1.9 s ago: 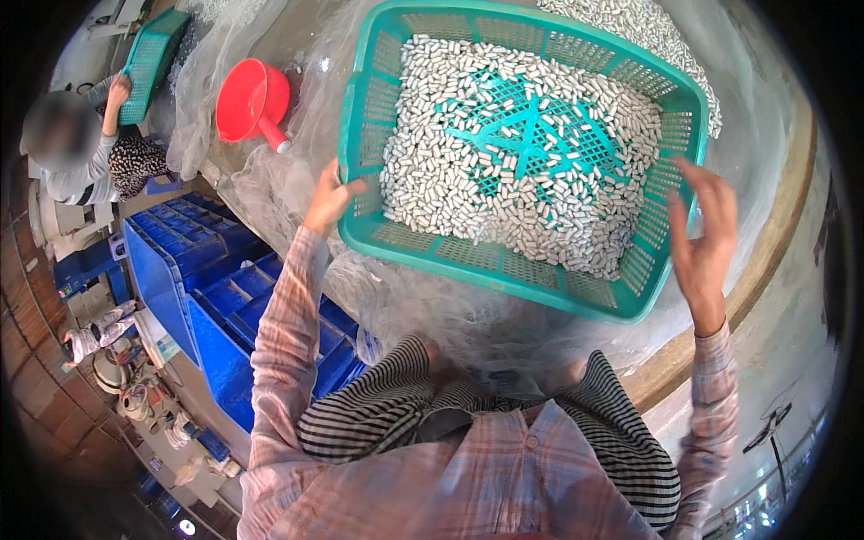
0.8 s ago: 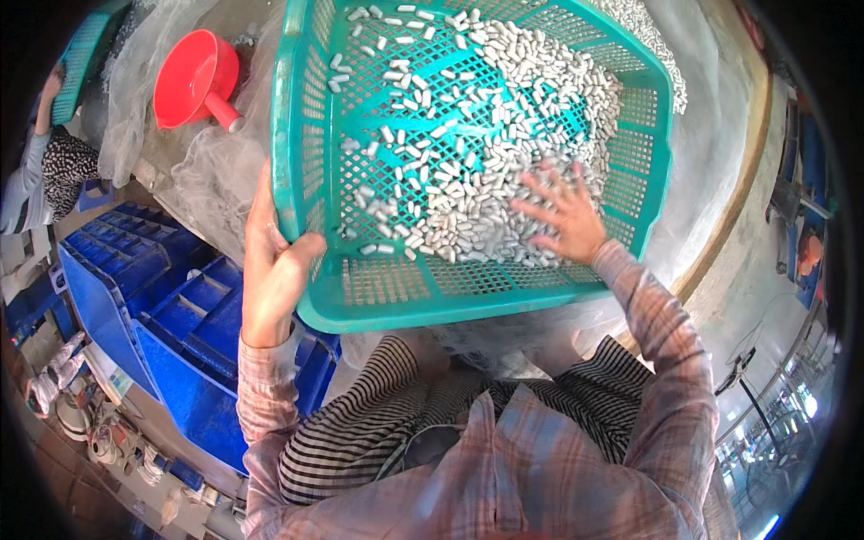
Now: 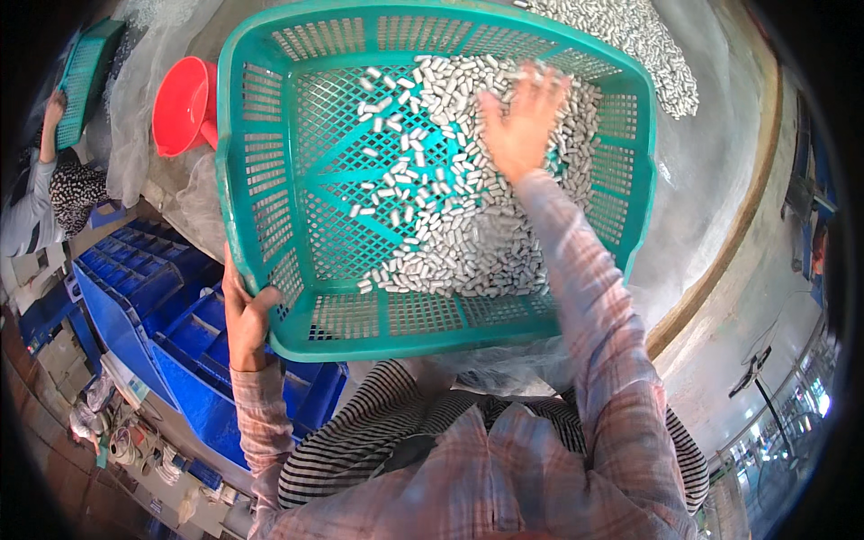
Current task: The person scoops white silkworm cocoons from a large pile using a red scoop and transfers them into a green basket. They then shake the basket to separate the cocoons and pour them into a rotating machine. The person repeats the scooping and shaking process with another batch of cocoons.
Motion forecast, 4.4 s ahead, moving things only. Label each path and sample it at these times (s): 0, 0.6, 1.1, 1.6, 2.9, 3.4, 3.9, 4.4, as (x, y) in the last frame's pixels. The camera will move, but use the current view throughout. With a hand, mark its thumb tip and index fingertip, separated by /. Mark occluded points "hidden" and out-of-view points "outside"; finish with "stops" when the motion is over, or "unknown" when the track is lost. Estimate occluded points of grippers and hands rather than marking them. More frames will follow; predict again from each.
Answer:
green plastic basket: (435, 175) (417, 177) (412, 178) (409, 177) (415, 180) (412, 191) stops
batch of white silkworm cocoons: (483, 182) (454, 178) (430, 177) (429, 173) (428, 178) (477, 192) (457, 179) (449, 179)
right hand: (483, 96)/(529, 61) (477, 133)/(492, 89) (498, 210)/(487, 170) (442, 281)/(404, 258) (490, 119)/(483, 97) (525, 138)/(552, 96) (478, 277)/(450, 247) (439, 292)/(403, 269)

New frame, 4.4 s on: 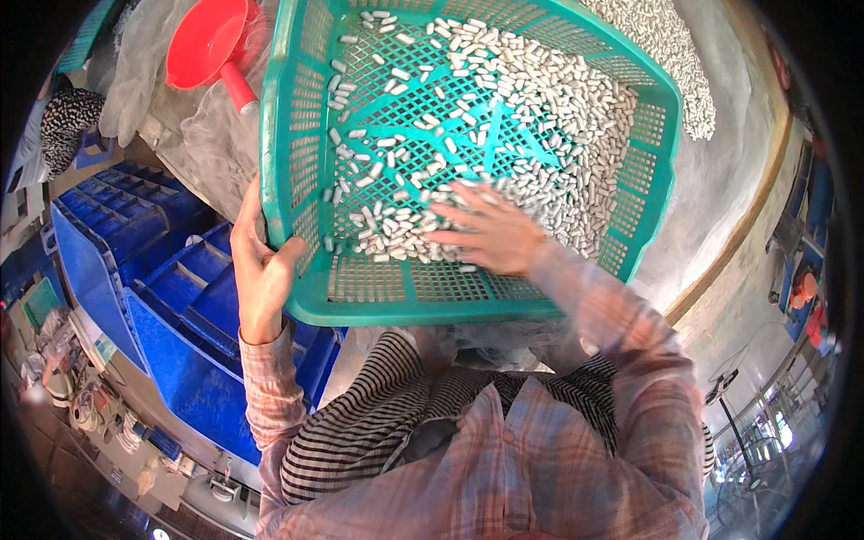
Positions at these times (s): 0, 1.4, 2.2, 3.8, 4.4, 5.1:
green plastic basket: (470, 148) (623, 183) (629, 169) (611, 150) stops
batch of white silkworm cocoons: (502, 148) (543, 162) (584, 161) (599, 152) (590, 155) (582, 153)
left hand: (297, 245)/(276, 160) (431, 157)/(415, 103) (488, 100)/(473, 57) (645, 108)/(639, 90) (560, 129)/(564, 83) (564, 148)/(577, 105)
right hand: (458, 263)/(427, 233) (738, 228)/(754, 191) (727, 214)/(737, 187) (718, 213)/(731, 186) (720, 207)/(732, 181) (720, 205)/(729, 178)

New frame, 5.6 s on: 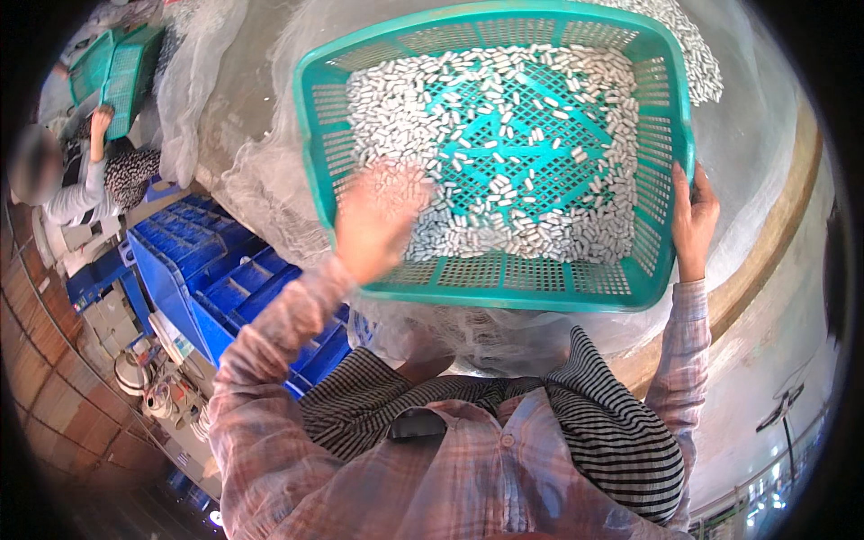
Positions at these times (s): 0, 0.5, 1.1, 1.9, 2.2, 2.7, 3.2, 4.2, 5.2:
green plastic basket: (495, 155) (468, 153) (388, 188) (372, 187) (382, 185) (384, 184) (360, 192) (377, 184) (412, 176)
batch of white silkworm cocoons: (483, 155) (450, 161) (440, 181) (402, 181) (408, 180) (407, 178) (401, 184) (408, 172) (439, 170)
left hand: (408, 226)/(425, 189) (333, 241)/(289, 167) (283, 286)/(269, 228) (275, 278)/(264, 220) (280, 279)/(268, 226) (283, 275)/(271, 224) (285, 293)/(266, 235) (294, 277)/(277, 220) (281, 255)/(273, 210)
right hand: (676, 169)/(680, 154) (688, 162)/(701, 133) (486, 136)/(487, 87) (364, 162)/(354, 121) (466, 250)/(433, 229) (376, 278)/(346, 246) (509, 127)/(523, 84) (379, 212)/(355, 170) (613, 161)/(625, 134)

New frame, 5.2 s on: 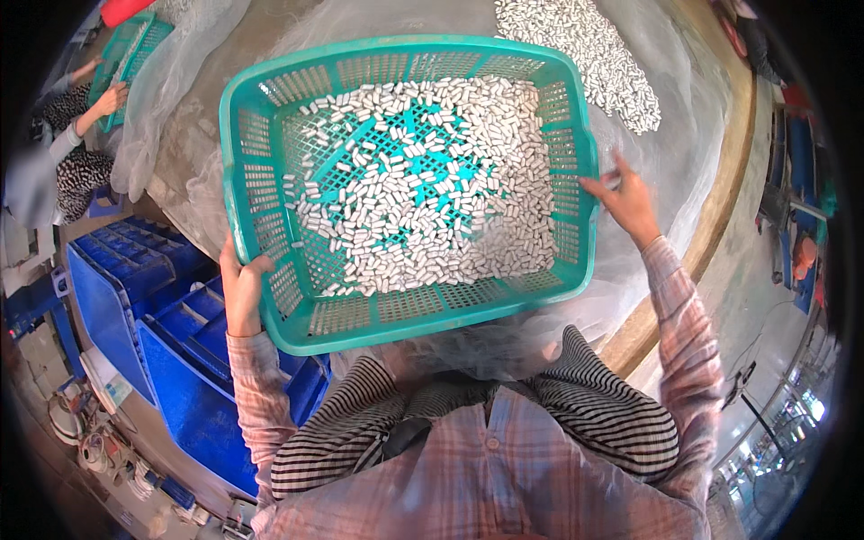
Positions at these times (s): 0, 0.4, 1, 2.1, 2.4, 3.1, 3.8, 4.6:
green plastic basket: (412, 190) (442, 181) (504, 173) (522, 165) (527, 167) (514, 175) stops
batch of white silkworm cocoons: (439, 186) (461, 184) (466, 175) (500, 165) (503, 171) (490, 174) stops
left hand: (266, 264)/(260, 213) (275, 255)/(272, 221) (425, 189)/(396, 149) (595, 206)/(605, 172) (446, 238)/(467, 205) (449, 241)/(468, 208) (567, 247)/(591, 233) (458, 245)/(486, 215)
right hand: (585, 181)/(593, 161) (601, 184)/(606, 143) (661, 190)/(674, 135) (654, 195)/(665, 141) (655, 193)/(668, 146) (656, 194)/(667, 148) (660, 185)/(675, 134) (656, 193)/(669, 144)

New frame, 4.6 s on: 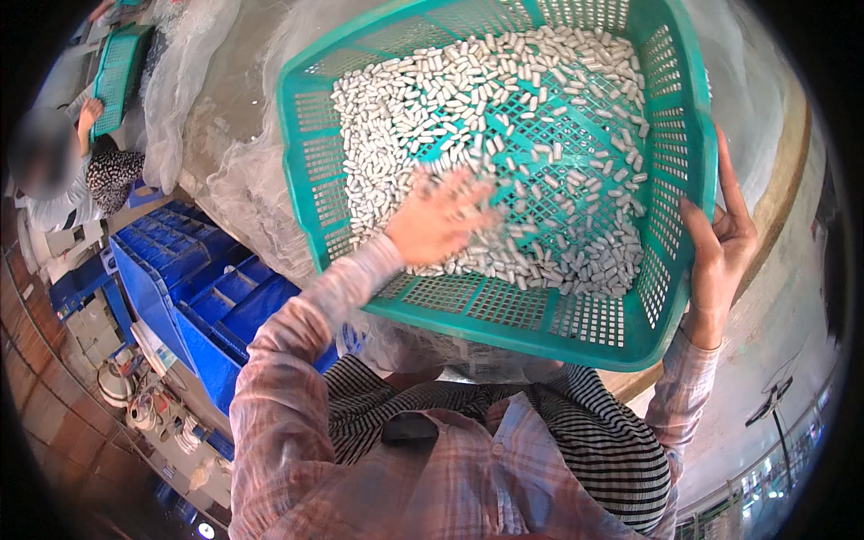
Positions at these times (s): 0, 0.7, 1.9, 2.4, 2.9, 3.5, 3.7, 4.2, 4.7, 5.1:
green plastic basket: (502, 169) (506, 167) (517, 165) (485, 161) (415, 178) (389, 191) (390, 186) (375, 190) (399, 189) (400, 186)
batch of white silkworm cocoons: (481, 162) (491, 163) (507, 160) (480, 161) (485, 173) (457, 177) (437, 168) (416, 183) (422, 189) (423, 182)
left hand: (467, 235)/(496, 205) (611, 237)/(630, 212) (592, 122)/(577, 64) (333, 211)/(297, 164) (246, 236)/(220, 198) (257, 243)/(213, 193) (253, 238)/(211, 189) (265, 246)/(227, 200) (274, 252)/(241, 214) (285, 257)/(254, 218)
right hand: (688, 202)/(711, 137) (687, 210)/(713, 146) (688, 197)/(709, 132) (661, 176)/(670, 148) (626, 147)/(630, 125) (456, 114)/(478, 69) (369, 211)/(352, 170) (433, 116)/(440, 69) (475, 134)/(493, 86) (362, 276)/(335, 254)

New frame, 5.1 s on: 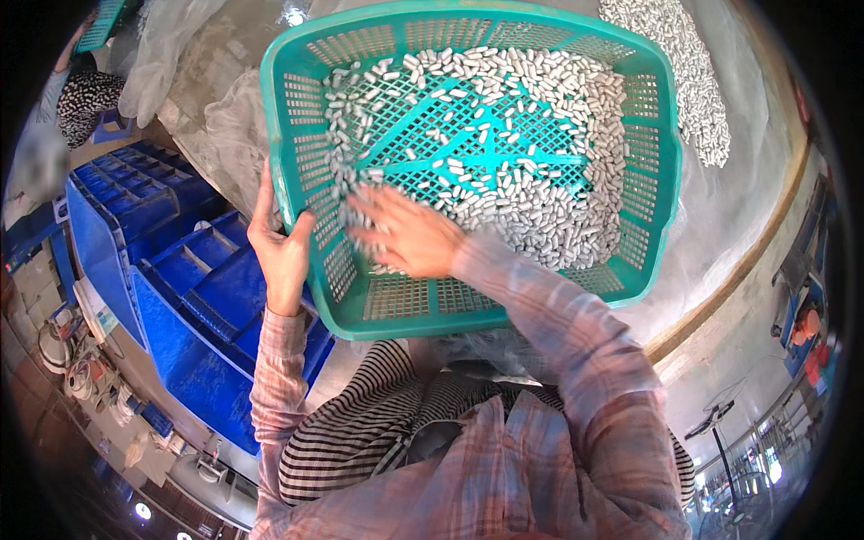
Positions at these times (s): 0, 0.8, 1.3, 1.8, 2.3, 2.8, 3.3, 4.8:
green plastic basket: (470, 163) (447, 174) (469, 146) (483, 143) (542, 159) (564, 163) (561, 164) (603, 165)
batch of white silkworm cocoons: (489, 165) (469, 171) (475, 148) (489, 148) (482, 155) (499, 152) (514, 161) (548, 158)
left hand: (309, 217)/(275, 161) (311, 234)/(271, 166) (299, 165)/(265, 99) (306, 152)/(277, 110) (355, 158)/(330, 114) (568, 193)/(561, 132) (465, 164)/(475, 121) (436, 147)/(438, 106)
right hand: (386, 253)/(361, 223) (394, 267)/(364, 228) (450, 170)/(447, 122) (649, 200)/(658, 179) (724, 222)/(749, 172) (729, 209)/(747, 165) (708, 214)/(727, 178) (711, 218)/(727, 183)

